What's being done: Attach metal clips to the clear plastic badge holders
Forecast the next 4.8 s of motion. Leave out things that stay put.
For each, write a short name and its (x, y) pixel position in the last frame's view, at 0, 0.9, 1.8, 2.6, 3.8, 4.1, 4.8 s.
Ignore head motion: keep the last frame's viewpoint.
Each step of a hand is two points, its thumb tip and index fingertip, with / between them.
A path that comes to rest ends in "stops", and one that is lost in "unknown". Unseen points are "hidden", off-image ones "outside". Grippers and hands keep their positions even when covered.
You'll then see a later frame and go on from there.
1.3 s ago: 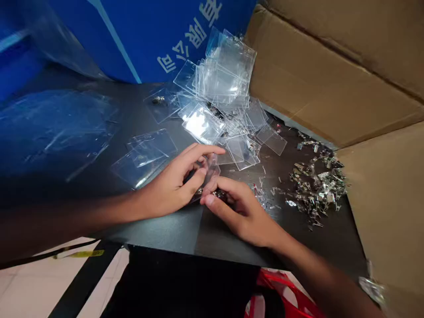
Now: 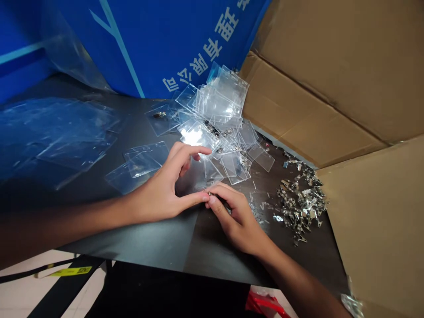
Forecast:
clear plastic badge holder: (196, 175) (184, 166) (230, 92) (231, 86) stops
metal badge clip: (210, 194) (208, 178) hidden (235, 70) stops
clear plastic badge holder: (147, 160) (147, 160) (147, 160) hidden (182, 179) (194, 182) (190, 181)
metal badge clip: hidden hidden hidden (285, 184) (222, 176) (216, 179) (209, 189)
left hand: (207, 191)/(212, 154) (196, 148)/(186, 144) (253, 67)/(238, 62) unknown
right hand: (207, 199)/(200, 207) (215, 183)/(215, 175) (219, 183)/(215, 178) (278, 187)/(287, 183) (230, 174)/(220, 175) (214, 183)/(213, 180) (207, 188)/(196, 193)

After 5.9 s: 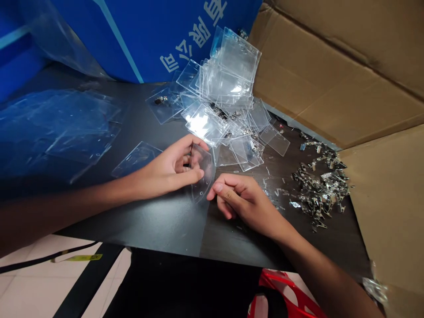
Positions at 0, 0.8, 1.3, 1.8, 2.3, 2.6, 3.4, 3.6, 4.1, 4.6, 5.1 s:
clear plastic badge holder: (201, 172) (203, 174) (202, 179) (205, 172) (206, 176) (183, 185) (182, 187) (181, 191) (250, 99) (250, 101) (251, 110)
metal badge clip: (215, 187) (210, 186) (215, 194) (214, 193) (219, 193) (220, 186) (228, 174) (218, 165) hidden hidden hidden
left hand: (208, 178)/(207, 153) (210, 183)/(212, 155) (207, 186)/(222, 156) (211, 192)/(215, 149) (211, 186)/(216, 157) (210, 171)/(198, 167) (211, 182)/(223, 162) (214, 196)/(226, 170) (213, 188)/(221, 177) (209, 194)/(216, 183) (192, 161)/(198, 161)
right hand: (210, 182)/(211, 202) (204, 190)/(219, 207) (206, 202)/(206, 217) (198, 212)/(219, 215) (209, 198)/(237, 208) (214, 189)/(221, 204) (217, 182)/(228, 172) (216, 174)/(216, 168) (274, 114)/(266, 109) (259, 101)/(260, 99) (267, 107)/(274, 106)

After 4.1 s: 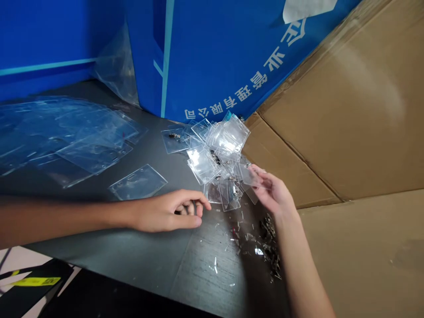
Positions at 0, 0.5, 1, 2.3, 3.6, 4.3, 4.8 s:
clear plastic badge holder: (248, 174) (244, 164) (242, 168) (245, 171) stops
clear plastic badge holder: (138, 184) (138, 184) (138, 184) (163, 183) (185, 205) (195, 208) (198, 209)
metal badge clip: hidden hidden hidden (266, 215) (263, 215) (234, 211) (219, 223)
left hand: (206, 222)/(210, 213) (201, 227)/(206, 218) (192, 194)/(195, 194) (161, 190)/(167, 185) (195, 196)/(209, 193) (201, 213)/(209, 184) (201, 214)/(210, 187)
right hand: (256, 174)/(251, 168) (246, 159)/(247, 157) (251, 164)/(256, 164) (269, 223)/(269, 222) (269, 214)/(259, 212) (233, 213)/(232, 209) (224, 214)/(221, 218)

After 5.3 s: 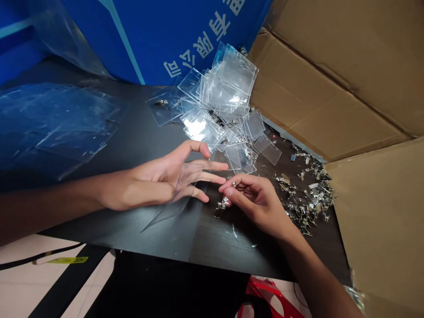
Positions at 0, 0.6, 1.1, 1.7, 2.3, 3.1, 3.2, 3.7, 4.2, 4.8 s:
clear plastic badge holder: (195, 182) (195, 183) (200, 192) (201, 194) (203, 194) (203, 195) (203, 196) (203, 200) (203, 204) (204, 199)
metal badge clip: (225, 201) (226, 209) (212, 200) (207, 201) (204, 209) (210, 206) (211, 206) (211, 210) (212, 213) (215, 214)
right hand: (220, 191)/(221, 195) (220, 188)/(211, 204) (208, 204)/(207, 225) (201, 211)/(211, 224) (202, 213)/(206, 223) (206, 214)/(201, 225) (206, 215)/(202, 227) (206, 219)/(205, 229) (209, 218)/(210, 230) (211, 220)/(211, 236)

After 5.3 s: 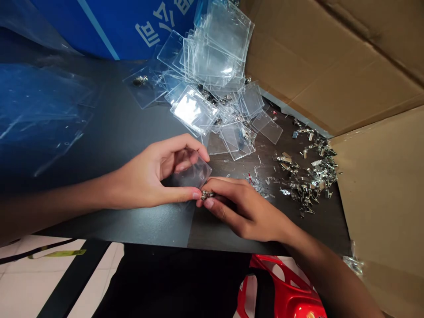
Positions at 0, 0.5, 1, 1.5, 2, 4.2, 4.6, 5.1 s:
clear plastic badge holder: (192, 177) (190, 174) (192, 183) (195, 183) (205, 193) hidden hidden hidden
metal badge clip: (207, 194) (208, 189) (213, 191) (214, 161) (222, 168) hidden hidden hidden
bunch of clear plastic badge holders: (45, 123) (45, 123) (45, 123) (45, 123) (45, 123) (58, 130) (119, 150) (129, 152)
clear plastic badge holder: hidden hidden hidden hidden hidden hidden (136, 133) (168, 150)
left hand: (207, 192)/(205, 164) (206, 185)/(203, 161) (205, 188)/(206, 165) (201, 178)/(192, 175) (200, 186)/(221, 160) (109, 107)/(79, 92) (135, 149)/(122, 124) (154, 171)/(156, 143)
right hand: (202, 207)/(201, 214) (196, 204)/(206, 208) (200, 195)/(216, 209) (210, 176)/(222, 140) (206, 191)/(219, 177) (276, 168)/(280, 161) (278, 173)/(282, 161) (271, 170)/(271, 169)

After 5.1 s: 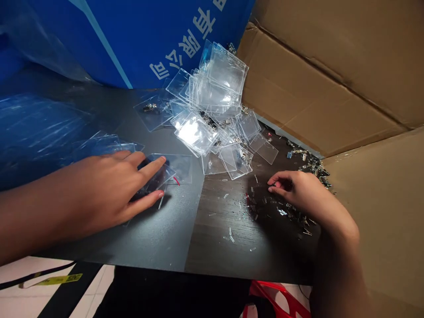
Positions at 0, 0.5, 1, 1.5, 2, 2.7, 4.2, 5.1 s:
bunch of clear plastic badge holders: (136, 172) (112, 169) stops
clear plastic badge holder: (171, 170) (182, 178) (199, 191) (191, 186) (195, 198) (175, 179) (191, 195) (186, 198)
metal badge clip: (277, 185) (282, 178) (228, 193) (223, 188) (222, 194) (220, 202) (207, 205) (200, 210)
right hand: (269, 189)/(269, 189) (276, 169)/(271, 180) (204, 192)/(209, 202) (208, 184)/(200, 195) (208, 203)/(188, 195) (221, 189)/(216, 171) (200, 210)/(199, 203) (199, 218)/(191, 226)

